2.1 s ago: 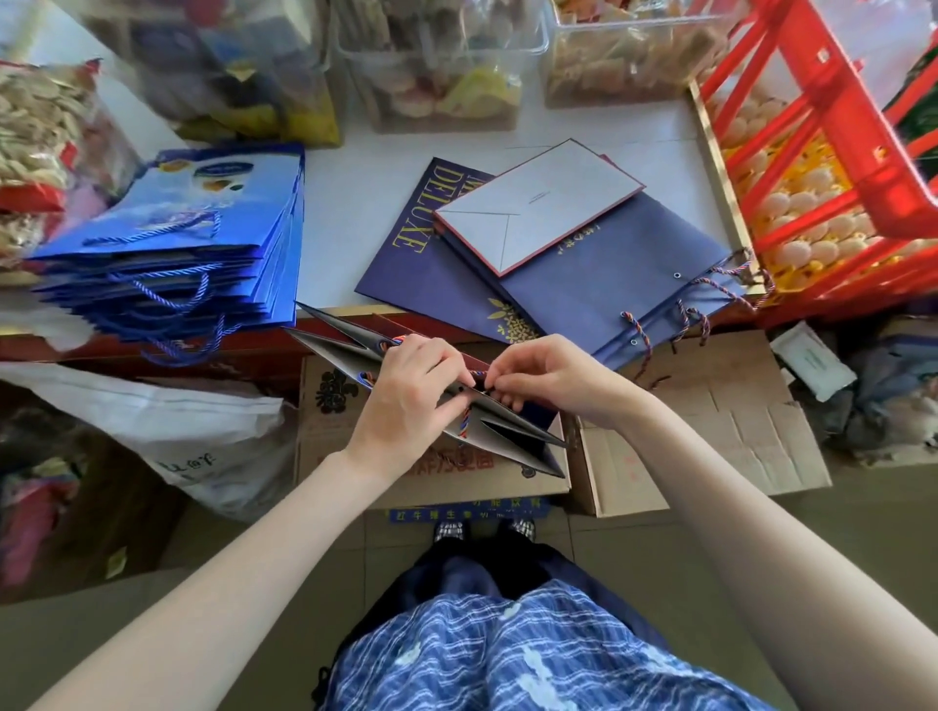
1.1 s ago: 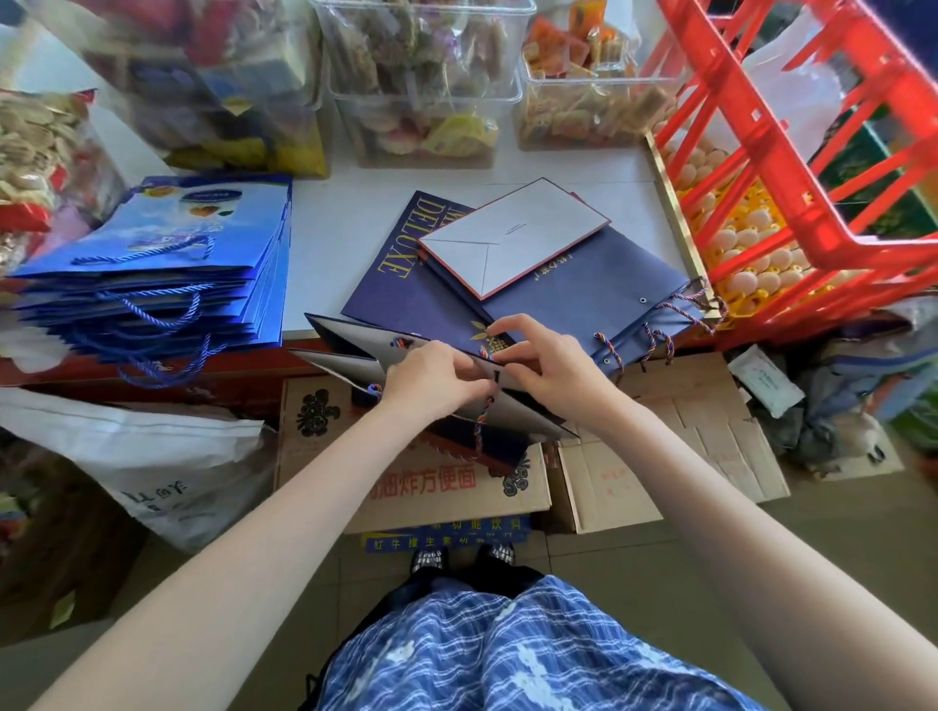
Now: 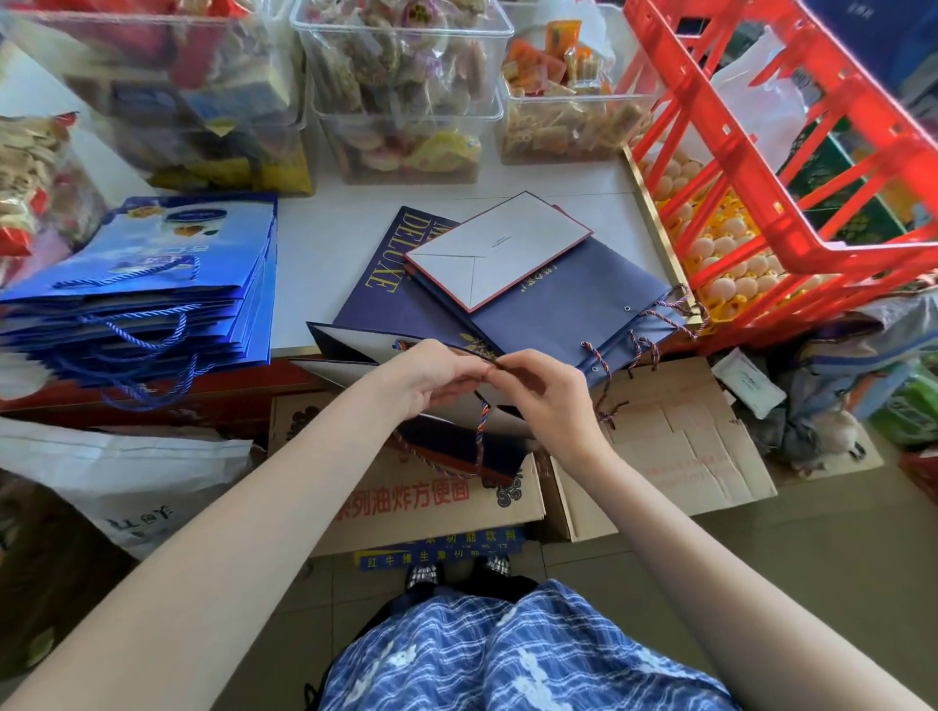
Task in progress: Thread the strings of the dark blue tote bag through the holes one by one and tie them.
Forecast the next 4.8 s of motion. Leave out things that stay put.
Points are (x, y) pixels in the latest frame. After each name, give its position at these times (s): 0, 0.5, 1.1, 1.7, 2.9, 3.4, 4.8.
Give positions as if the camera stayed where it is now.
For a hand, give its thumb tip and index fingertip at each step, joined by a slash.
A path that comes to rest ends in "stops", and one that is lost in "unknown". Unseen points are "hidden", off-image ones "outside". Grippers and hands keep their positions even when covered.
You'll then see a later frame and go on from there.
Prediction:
navy paper bag with red base and multicolored cords: (447, 418) (431, 411) (439, 409) (439, 405) (429, 447) (445, 400) (456, 440)
left hand: (491, 368)/(491, 373) (477, 363)/(474, 360) (477, 362)/(477, 360) (483, 346)/(479, 346) (453, 341)/(457, 361) (490, 326)/(489, 348) (480, 380)/(465, 388)
right hand: (491, 373)/(487, 366) (494, 360)/(487, 355) (500, 354)/(487, 352) (500, 350)/(499, 332) (480, 358)/(478, 360) (490, 337)/(485, 330) (495, 384)/(480, 386)

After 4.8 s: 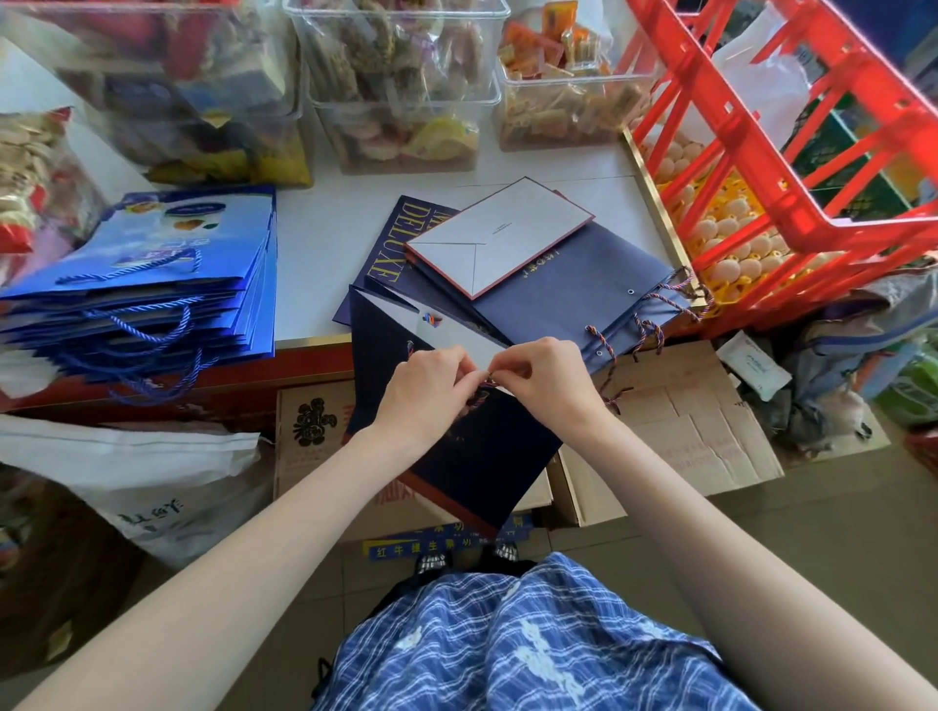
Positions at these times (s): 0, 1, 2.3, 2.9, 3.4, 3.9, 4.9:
navy paper bag with red base and multicolored cords: (462, 425) (467, 426) (446, 447) (434, 451) (475, 434) (534, 411) (450, 401)
left hand: (485, 364)/(470, 373) (469, 358)/(461, 350) (395, 368)/(403, 381) (414, 351)/(434, 350) (465, 299)/(478, 311) (507, 326)/(500, 331) (428, 327)/(414, 338)
right hand: (499, 368)/(485, 371) (497, 344)/(497, 339) (429, 377)/(416, 368) (459, 368)/(469, 371) (465, 356)/(467, 316) (545, 268)/(562, 246) (571, 281)/(571, 283)

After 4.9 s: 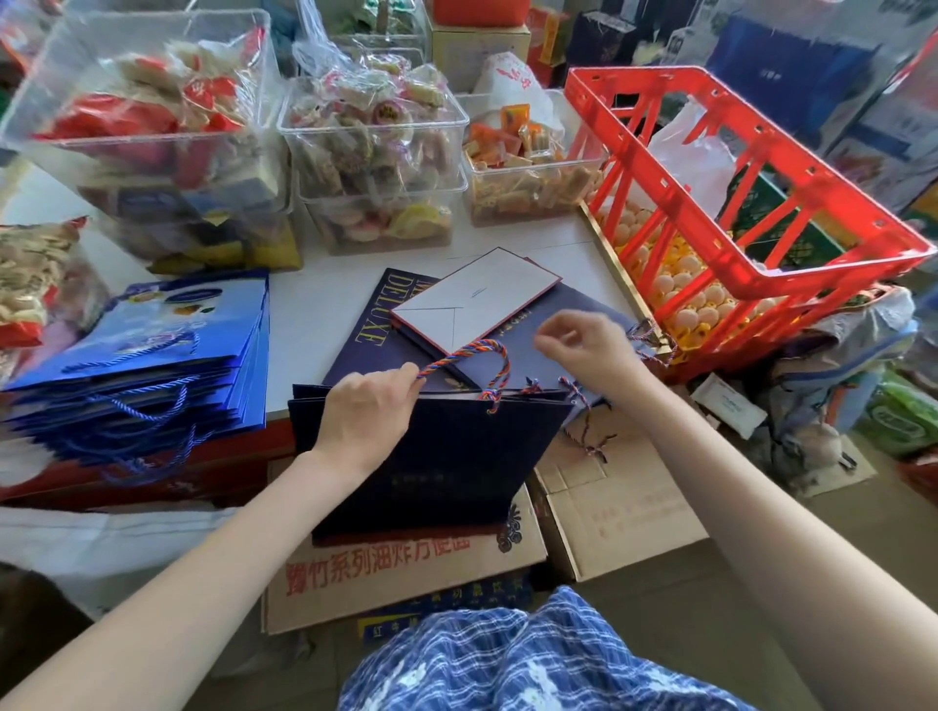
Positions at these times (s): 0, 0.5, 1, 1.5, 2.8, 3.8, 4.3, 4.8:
navy paper bag with red base and multicolored cords: (432, 457) (438, 433) (430, 431) (438, 429) (447, 414) (417, 340) (417, 181) (389, 306)
left hand: (408, 390)/(396, 401) (386, 369)/(387, 372) (383, 349)/(393, 367) (395, 343)/(409, 364) (365, 262)/(370, 261) (365, 401)/(333, 402) (339, 261)/(347, 258) (376, 388)/(330, 386)
right hand: (534, 340)/(534, 342) (493, 383)/(493, 371) (456, 378)/(451, 381) (451, 393)/(460, 362) (492, 302)/(516, 300) (460, 388)/(507, 340) (478, 200)/(478, 191) (453, 337)/(495, 291)

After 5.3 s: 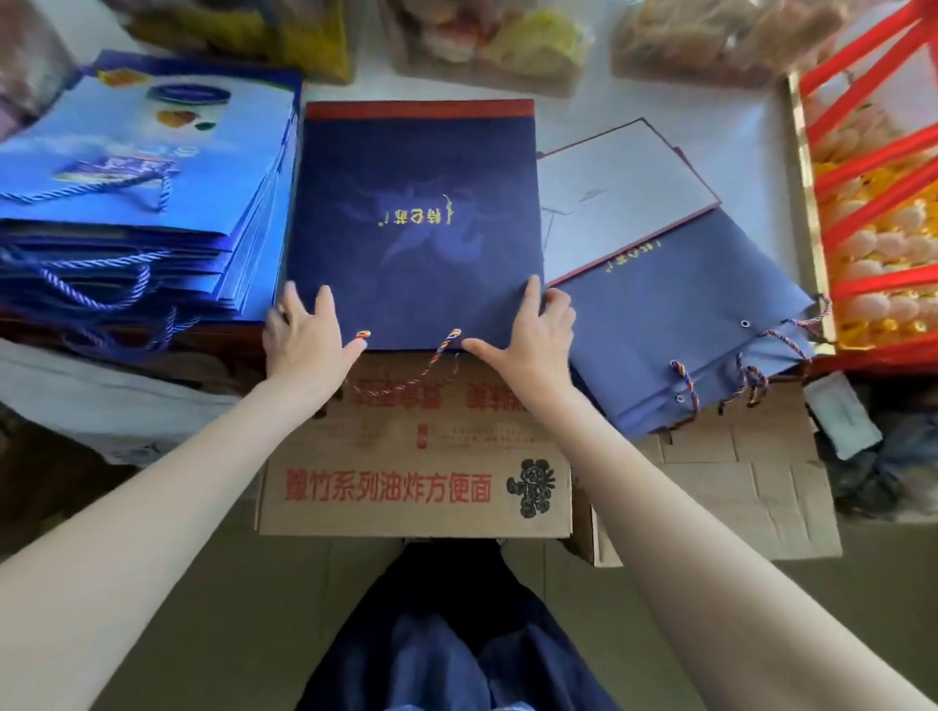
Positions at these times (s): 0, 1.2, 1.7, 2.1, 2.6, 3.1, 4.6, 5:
navy paper bag with red base and multicolored cords: (416, 227) (408, 188) (412, 129) (409, 231) stops
navy MILK DELUXE paper bag with gold cords: hidden (548, 292) (856, 188) hidden (475, 368) (651, 480) hidden hidden
stack of folded navy bags with white base: (660, 286) (713, 277) (834, 285) (759, 245) stops
left hand: (361, 332)/(321, 281) (452, 250)/(470, 209) (422, 158)/(438, 108) (406, 248)/(414, 241) (328, 349)/(329, 256) (458, 301)/(470, 196) (706, 414)/(743, 439) (761, 466)/(795, 475)
right hand: (464, 335)/(539, 273) (540, 375)/(550, 310) (764, 228)/(745, 230) (661, 262)/(639, 271) (563, 383)/(614, 333) (754, 293)/(729, 280) (775, 453)/(807, 465) (823, 507)/(851, 525)

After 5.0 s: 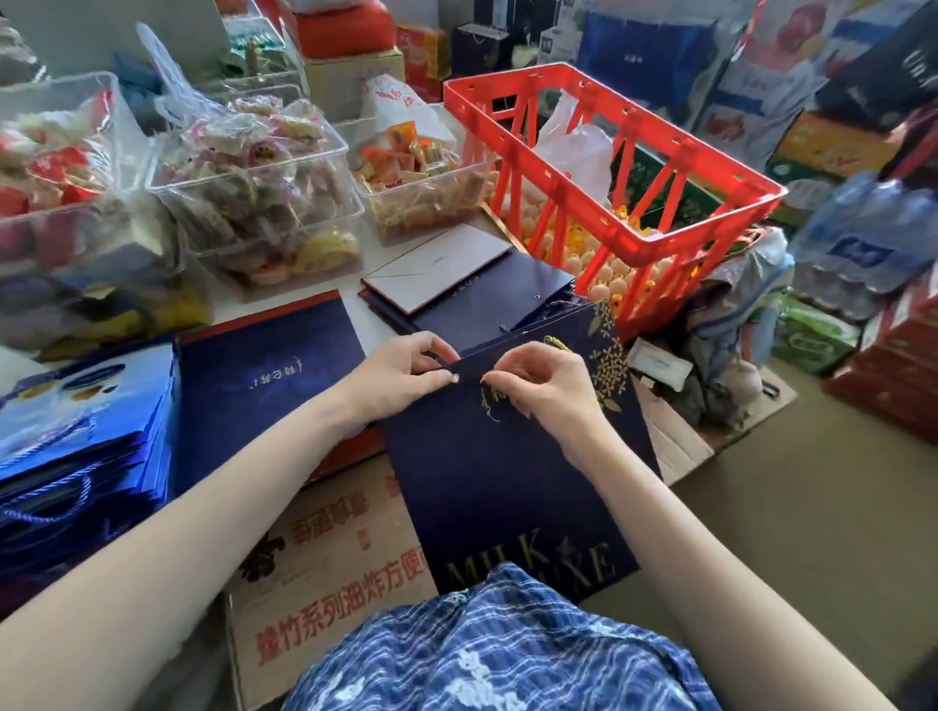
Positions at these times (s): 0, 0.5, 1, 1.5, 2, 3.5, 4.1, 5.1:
navy MILK DELUXE paper bag with gold cords: (513, 462) (521, 463) (516, 461) (508, 463) (515, 464) (472, 451) (482, 438) (452, 444)
left hand: (453, 373)/(460, 366) (474, 364)/(474, 365) (487, 372)/(483, 369) (493, 372)/(492, 372) (474, 421)/(464, 401) (400, 433)/(395, 435) (416, 429)/(407, 426) (405, 417)/(403, 426)
right hand: (486, 374)/(496, 374) (486, 380)/(484, 372) (489, 384)/(490, 387) (488, 383)/(493, 383) (467, 445)/(497, 432) (510, 425)/(535, 452) (492, 324)/(477, 327) (449, 421)/(451, 421)

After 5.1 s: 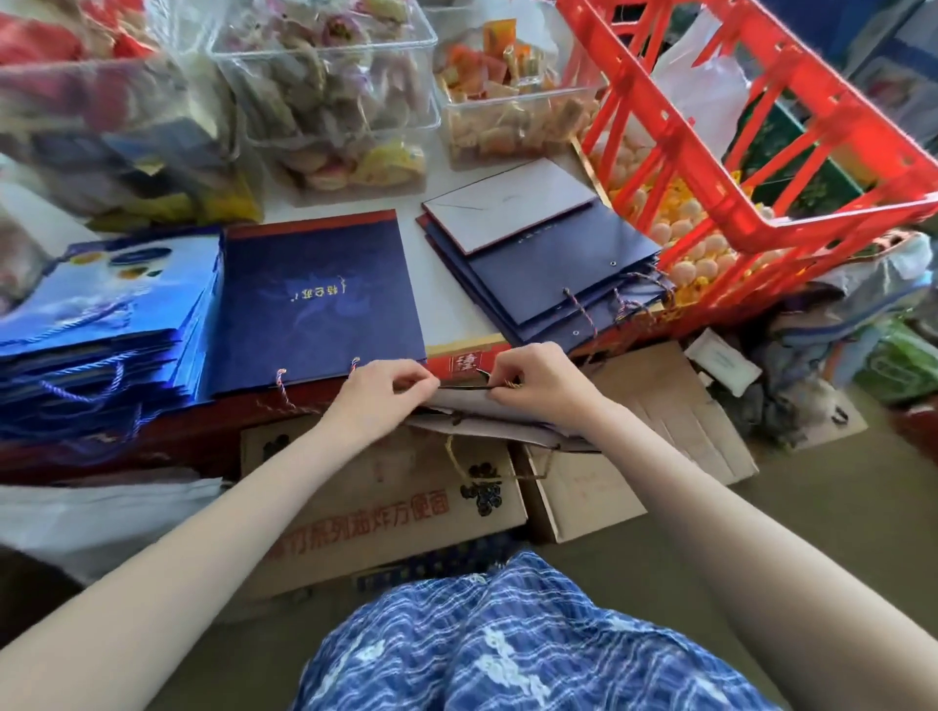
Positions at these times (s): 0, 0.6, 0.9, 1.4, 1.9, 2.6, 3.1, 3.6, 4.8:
navy MILK DELUXE paper bag with gold cords: (491, 418) (509, 450) (508, 457) (505, 455) (508, 447) (502, 464) (518, 442) (521, 440) (524, 428)
left hand: (446, 379)/(442, 387) (452, 398)/(453, 393) (445, 401)/(447, 396) (445, 390)/(454, 385) (451, 369)/(457, 362) (454, 387)/(458, 388) (453, 357)/(458, 357) (489, 352)/(471, 378) (485, 369)/(482, 368)
right hand: (492, 391)/(495, 392) (489, 371)/(482, 376) (469, 387)/(459, 393) (460, 387)/(452, 393) (477, 369)/(459, 362) (457, 417)/(458, 404) (476, 403)/(486, 404) (479, 381)/(490, 376) (497, 366)/(486, 363)

